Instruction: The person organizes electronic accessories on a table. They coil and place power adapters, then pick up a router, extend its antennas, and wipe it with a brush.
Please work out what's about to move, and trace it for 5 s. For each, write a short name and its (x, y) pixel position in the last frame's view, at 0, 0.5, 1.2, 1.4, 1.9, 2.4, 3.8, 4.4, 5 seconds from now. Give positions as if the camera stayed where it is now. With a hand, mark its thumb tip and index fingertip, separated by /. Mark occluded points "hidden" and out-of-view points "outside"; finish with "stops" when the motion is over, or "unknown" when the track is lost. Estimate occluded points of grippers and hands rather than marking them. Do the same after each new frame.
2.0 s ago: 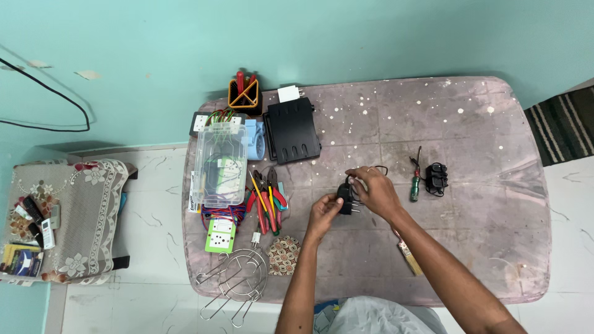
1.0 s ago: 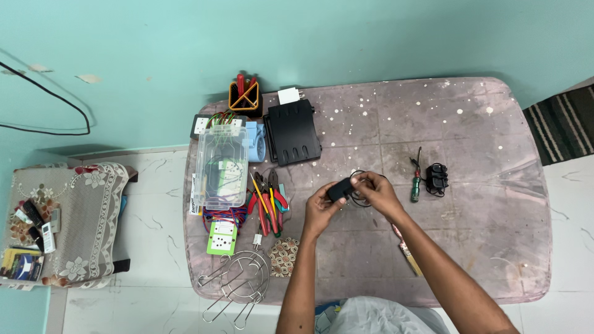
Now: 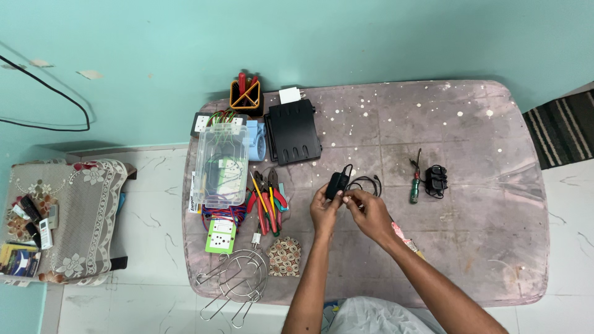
black power adapter with long cable: (337, 186) (340, 186) (329, 185) (337, 197) (341, 211) (339, 199) (346, 187) (343, 196) (351, 227)
left hand: (339, 193)/(333, 183) (343, 194)/(335, 188) (316, 188)/(330, 185) (326, 196)/(333, 196) (338, 213)/(337, 207) (345, 204)/(335, 200) (335, 191)/(345, 192) (331, 195)/(337, 199) (341, 221)/(343, 221)
right hand: (346, 200)/(346, 195) (347, 203)/(349, 198) (363, 206)/(359, 201) (368, 199)/(365, 195) (368, 197)/(369, 194) (356, 199)/(353, 191) (348, 214)/(351, 216) (352, 214)/(367, 221) (370, 193)/(376, 205)

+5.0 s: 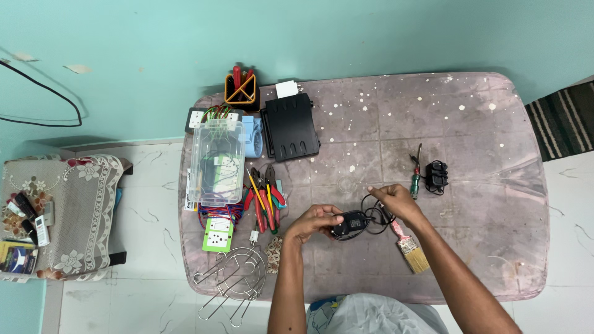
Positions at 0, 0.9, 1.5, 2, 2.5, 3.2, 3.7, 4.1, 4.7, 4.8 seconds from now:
black power adapter with long cable: (350, 224) (344, 190) (349, 189) (316, 178) (342, 209) (345, 207) (341, 194) (342, 193) (348, 208) (348, 213)
left hand: (339, 219)/(342, 218) (339, 198)/(337, 195) (340, 193)/(342, 192) (310, 183)/(312, 182) (338, 212)/(335, 204) (348, 218)/(339, 205) (343, 200)/(336, 196) (342, 198)/(336, 196) (338, 204)/(344, 203) (337, 210)/(343, 207)
right hand: (370, 189)/(376, 202) (348, 213)/(346, 199) (349, 213)/(350, 213) (347, 216)/(352, 222) (368, 201)/(372, 215) (365, 206)/(365, 201) (355, 226)/(349, 204) (352, 229)/(344, 212) (355, 226)/(373, 229) (362, 218)/(377, 225)

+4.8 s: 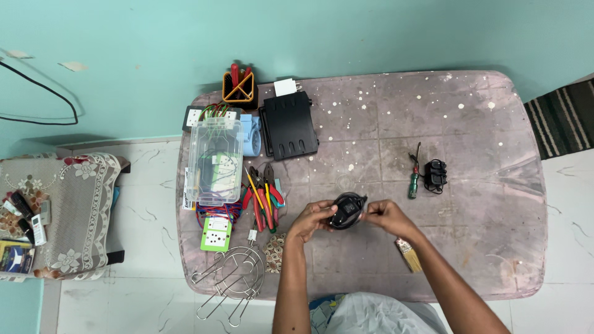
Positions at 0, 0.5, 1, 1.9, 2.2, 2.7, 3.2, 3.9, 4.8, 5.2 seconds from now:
black power adapter with long cable: (346, 211) (350, 223) (344, 201) (354, 196) (349, 192) (362, 201) (396, 195) (465, 172) (456, 169) (453, 174)
left hand: (335, 208)/(341, 205) (348, 225)/(345, 216) (349, 202)/(340, 199) (354, 203)/(349, 195) (344, 198)/(346, 194) (359, 206)/(357, 200) (400, 205)/(391, 198) (473, 183)/(459, 185) (469, 176)/(458, 185) (448, 182)/(432, 167)
right hand: (361, 216)/(375, 223) (369, 204)/(378, 219) (362, 211)/(358, 198) (355, 217)/(356, 212) (358, 215)/(367, 208) (372, 210)/(366, 204) (403, 198)/(402, 192) (471, 173)/(469, 171) (464, 170)/(467, 164) (464, 170)/(465, 163)

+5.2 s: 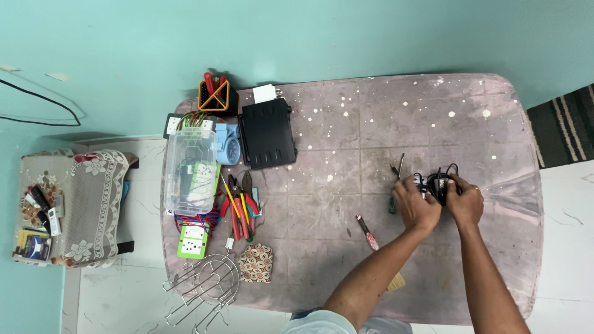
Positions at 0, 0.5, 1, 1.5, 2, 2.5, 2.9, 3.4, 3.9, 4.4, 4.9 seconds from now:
black power adapter with long cable: (439, 185) (451, 181) (469, 134) (468, 109) (466, 105) (467, 105) (466, 104) (465, 109) (465, 111) (467, 110) (470, 110)
small black adapter with wrapped cord: (420, 186) (430, 182) (447, 132) (448, 103) (449, 101) (451, 98) (449, 98) (445, 100) stops
left hand: (428, 195)/(411, 179) (440, 195)/(413, 176) (462, 148)/(439, 129) (462, 124)/(443, 106) (455, 116)/(443, 99) (452, 114)/(443, 93) (450, 119)/(440, 94) (439, 123)/(428, 98) (434, 130)/(425, 106) stops
right hand: (450, 181)/(454, 173) (456, 181)/(462, 172) (477, 136)/(483, 124) (475, 110)/(480, 100) (477, 107)/(482, 93) (477, 104)/(482, 94) (482, 101)/(485, 90) (485, 115)/(491, 108) (481, 135)/(480, 128) (463, 146)/(456, 140) (510, 114)/(535, 105)

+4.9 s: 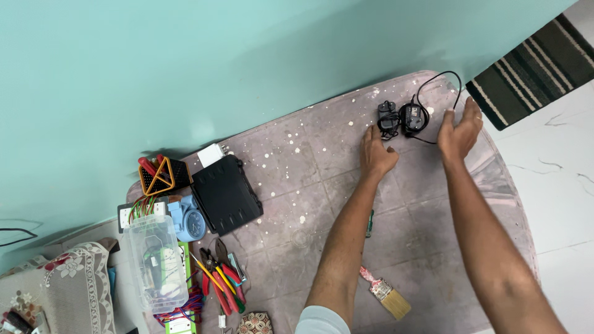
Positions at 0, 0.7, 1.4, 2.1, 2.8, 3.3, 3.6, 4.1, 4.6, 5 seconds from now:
black power adapter with long cable: (414, 118) (411, 117) (425, 113) (398, 154) (379, 197) (367, 210) (369, 209) (376, 208) (376, 220) (372, 226)
left hand: (390, 147)/(373, 124) (391, 142)/(373, 120) (393, 133)/(381, 115) (395, 150)/(392, 144) (370, 196)/(372, 193) (361, 207)/(366, 206) (362, 208)/(365, 207) (354, 214)/(324, 199) (359, 237)/(361, 225) (359, 238)/(359, 230)
right hand: (452, 111)/(472, 98) (400, 129)/(423, 106) (419, 128)/(436, 109) (396, 171)/(407, 152) (397, 215)/(397, 195) (386, 229)/(384, 207) (389, 222)/(385, 204) (385, 220)/(388, 203) (391, 222)/(388, 211) (388, 225)/(384, 215)

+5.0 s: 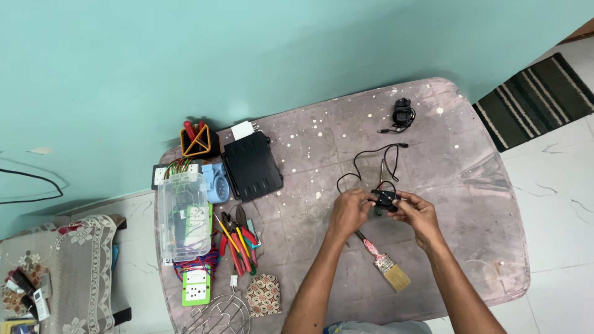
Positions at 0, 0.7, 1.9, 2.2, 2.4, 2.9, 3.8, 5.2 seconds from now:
black power adapter with long cable: (384, 199) (380, 206) (337, 185) (329, 194) (329, 195) (316, 182) (346, 186) (356, 201)
left hand: (374, 203)/(375, 196) (338, 193)/(331, 185) (331, 186)/(344, 186) (335, 188)/(342, 188) (336, 193)/(337, 189) (321, 186)/(311, 176) (351, 193)/(340, 181) (363, 212)/(356, 182)
right hand: (399, 200)/(395, 193) (397, 204)/(391, 199) (354, 211)/(356, 204) (354, 213)/(360, 207) (357, 213)/(362, 206) (379, 191)/(379, 184) (356, 205)/(362, 202) (364, 202)/(363, 195)

